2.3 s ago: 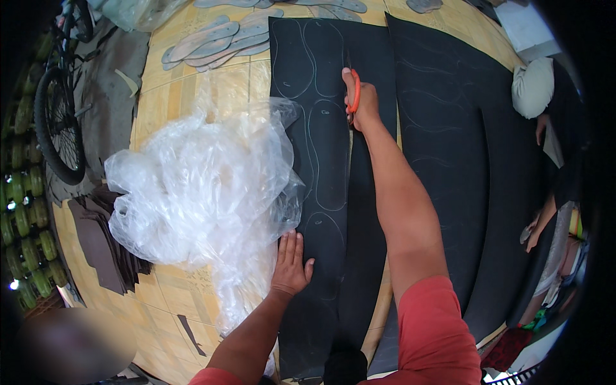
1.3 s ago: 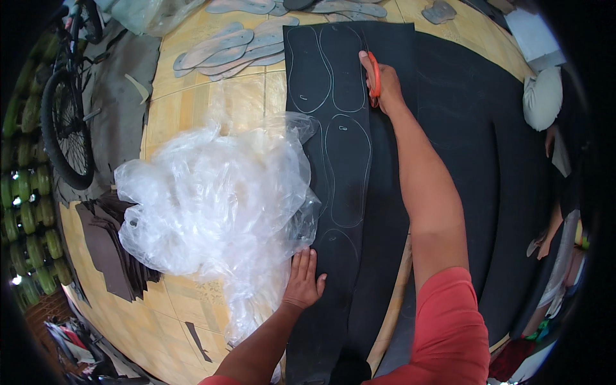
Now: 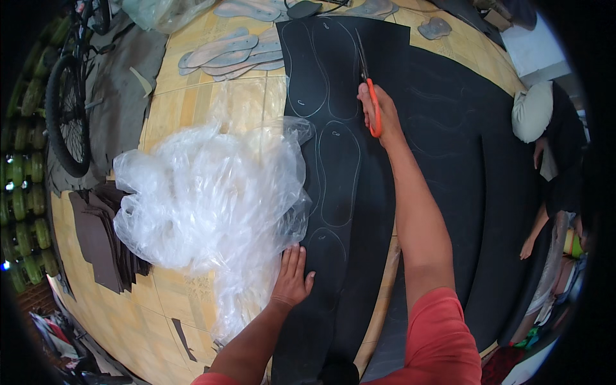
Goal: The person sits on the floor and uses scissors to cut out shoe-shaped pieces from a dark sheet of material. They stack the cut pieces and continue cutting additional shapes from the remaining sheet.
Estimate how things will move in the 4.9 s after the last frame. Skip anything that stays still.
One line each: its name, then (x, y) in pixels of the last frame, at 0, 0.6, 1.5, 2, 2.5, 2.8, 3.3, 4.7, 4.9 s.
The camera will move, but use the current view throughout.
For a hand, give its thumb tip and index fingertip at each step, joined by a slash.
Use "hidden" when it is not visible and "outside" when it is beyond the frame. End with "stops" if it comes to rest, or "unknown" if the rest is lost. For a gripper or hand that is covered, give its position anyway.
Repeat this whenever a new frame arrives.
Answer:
orange-handled scissors: (369, 87) (360, 43) (347, 271) (330, 271) (339, 245) (402, 297) outside (371, 372) (377, 372)
long black strip with sole outlines: (323, 197) (323, 201) (323, 206) (318, 234) (310, 298) (320, 341) outside (302, 373) outside
right hand: (361, 82)/(361, 100) (352, 40)/(361, 68) (338, 280)/(352, 270) (327, 274)/(342, 270) (340, 251)/(357, 241) (385, 297)/(389, 295) outside (358, 373)/(362, 368) (360, 374)/(363, 367)

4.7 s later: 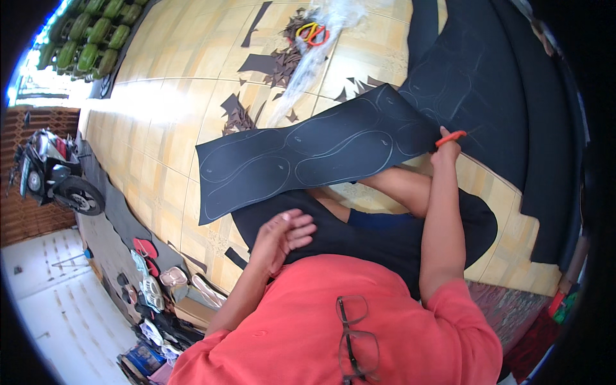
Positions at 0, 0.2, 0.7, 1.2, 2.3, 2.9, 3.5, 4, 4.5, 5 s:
orange-handled scissors: (456, 136) (465, 127) (563, 90) (548, 182) (344, 165) (346, 160) (349, 155) (355, 149) (354, 135) (375, 117)
long black strip with sole outlines: (361, 135) (368, 128) (412, 62) (418, 111) (412, 100) (409, 104) (404, 101) (403, 103) (412, 101) (534, 133)
left hand: (288, 212)/(300, 212) (252, 190)/(260, 197) (287, 21)/(278, 11) (314, 109)/(307, 101) (284, 124)/(282, 113) (278, 143)/(279, 137) (278, 155)/(275, 144) (278, 165)/(276, 154) (276, 175)/(274, 163) (274, 171)/(271, 155)
right hand: (442, 128)/(444, 131) (446, 117)/(447, 118) (550, 70)/(551, 70) (540, 162)/(543, 169) (347, 149)/(325, 177) (348, 152)/(333, 179) (348, 146)/(338, 170) (350, 139)/(340, 163) (351, 127)/(342, 152) (374, 113)/(357, 137)

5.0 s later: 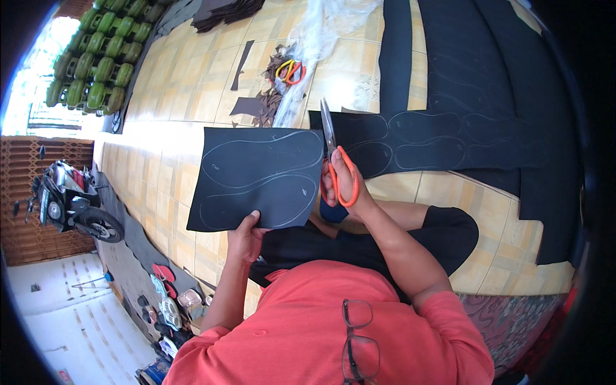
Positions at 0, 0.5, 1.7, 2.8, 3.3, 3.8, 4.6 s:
orange-handled scissors: (336, 157) (422, 170) (406, 203) (405, 199) (406, 184) (410, 183) (416, 184)
black piece with two sole outlines: (258, 178) (339, 179) (330, 95) (342, 135) (346, 154) (337, 161) (333, 178)
left hand: (256, 213)/(253, 199) (295, 184)/(297, 170) (292, 130)/(292, 111) (322, 171)/(319, 146) (319, 184)/(319, 161) (310, 191)/(311, 168) (297, 200)/(308, 179)
right hand: (333, 154)/(323, 178) (409, 184)/(392, 171) (392, 217)/(401, 218) (390, 208)/(389, 189) (397, 186)/(385, 198) (409, 187)/(395, 205) (421, 187)/(405, 207)

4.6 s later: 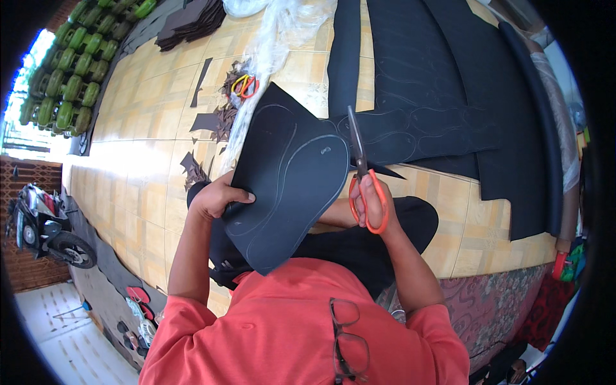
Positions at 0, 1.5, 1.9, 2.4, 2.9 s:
orange-handled scissors: (363, 173) (344, 190) (349, 174) (346, 180) (350, 164)
black piece with two sole outlines: (284, 178) (256, 123) (274, 133) (290, 144) (271, 138)
left hand: (252, 201)/(262, 181) (270, 154)/(265, 140) (293, 162)/(297, 153) (309, 173)/(306, 164) (285, 168)/(280, 153)
right hand: (367, 175)/(356, 197) (336, 196)/(338, 200) (336, 177)/(331, 180) (332, 173)/(324, 168) (347, 165)/(335, 181)

